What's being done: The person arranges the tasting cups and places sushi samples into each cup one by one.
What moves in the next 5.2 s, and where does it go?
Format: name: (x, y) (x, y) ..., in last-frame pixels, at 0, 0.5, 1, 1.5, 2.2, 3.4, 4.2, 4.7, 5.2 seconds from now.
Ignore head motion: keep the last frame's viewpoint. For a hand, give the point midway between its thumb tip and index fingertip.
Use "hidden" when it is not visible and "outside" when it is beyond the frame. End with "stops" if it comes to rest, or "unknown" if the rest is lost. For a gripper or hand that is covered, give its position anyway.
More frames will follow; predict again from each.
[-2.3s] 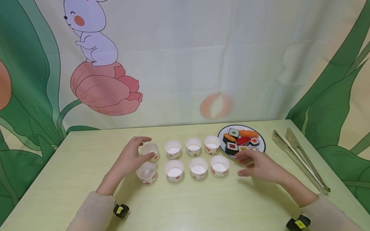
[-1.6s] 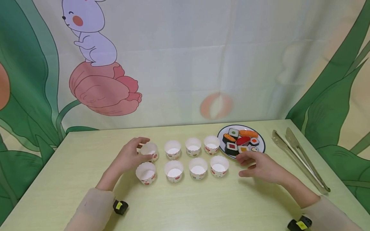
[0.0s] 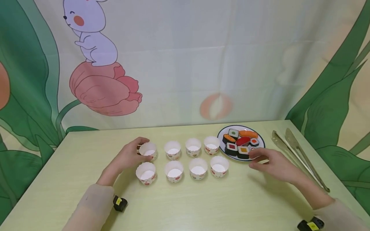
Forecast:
metal serving tongs: (299, 158) (299, 158) (299, 158) (299, 158) (298, 157) (295, 151) (287, 139) (278, 137) (272, 135)
right hand: (237, 155) (248, 151) (258, 146) (268, 144) (281, 147) (283, 151) (275, 139) (267, 137) (264, 134)

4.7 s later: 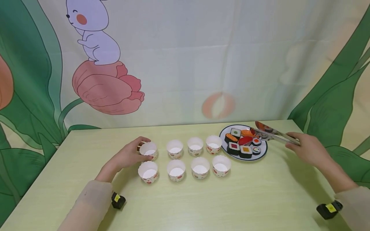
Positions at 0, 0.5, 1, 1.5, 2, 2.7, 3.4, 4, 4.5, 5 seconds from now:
metal serving tongs: (281, 137) (275, 135) (273, 133) (270, 131) (271, 134) (270, 134) (268, 134) (268, 131) (264, 129) (253, 129)
orange nigiri sushi: (249, 133) (249, 133) (248, 132) (245, 130) (245, 130) (244, 131) (246, 130) (245, 126) (239, 122) (227, 122)
right hand: (270, 136) (266, 133) (264, 133) (260, 132) (260, 133) (259, 134) (259, 137) (259, 135) (256, 133) (248, 134)

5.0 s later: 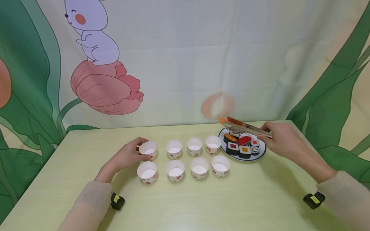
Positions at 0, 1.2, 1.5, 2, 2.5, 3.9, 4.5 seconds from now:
metal serving tongs: (252, 130) (228, 131) (219, 133) (208, 136) (200, 139) (178, 143) (172, 143)
orange nigiri sushi: (226, 123) (199, 126) (192, 128) (179, 133) (172, 136) (149, 143) (146, 145)
right hand: (247, 134) (225, 135) (219, 136) (208, 138) (201, 140) (180, 142) (177, 143)

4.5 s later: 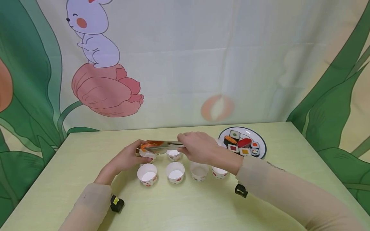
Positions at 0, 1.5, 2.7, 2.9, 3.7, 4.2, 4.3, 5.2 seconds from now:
metal serving tongs: (172, 145) (179, 146) (174, 147) (176, 147) (172, 147) (169, 148) (169, 148) (182, 142)
right hand: (177, 145) (181, 146) (178, 147) (180, 147) (177, 147) (175, 148) (175, 149) (185, 143)

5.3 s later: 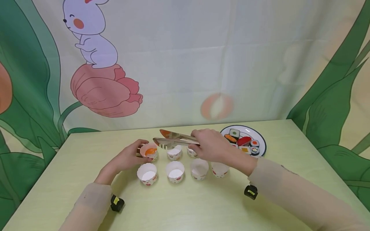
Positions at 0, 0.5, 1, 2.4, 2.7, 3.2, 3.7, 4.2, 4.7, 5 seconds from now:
metal serving tongs: (184, 139) (197, 135) (210, 135) (245, 128) (250, 128) (255, 129) stops
left hand: (150, 147) (152, 144) (156, 144) (169, 142) (169, 143) stops
right hand: (186, 140) (197, 136) (209, 135) (238, 131) (242, 130) (246, 132) (247, 133) stops

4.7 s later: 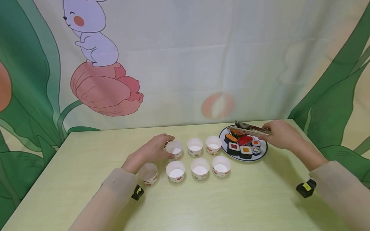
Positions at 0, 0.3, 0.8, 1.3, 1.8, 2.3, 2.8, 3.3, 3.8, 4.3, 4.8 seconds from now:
metal serving tongs: (257, 130) (256, 131) (257, 130) (255, 128) (247, 127) (238, 130) (227, 133) (216, 135) (207, 137) (203, 139) (199, 140)
green-centered maki roll: (236, 133) (235, 133) (236, 131) (233, 127) (224, 127) (215, 130) (204, 133) (192, 137) (184, 138) (179, 140) (176, 142)
right hand: (247, 134) (247, 134) (246, 134) (245, 131) (239, 131) (232, 134) (223, 137) (213, 138) (206, 138) (201, 139) (198, 140)

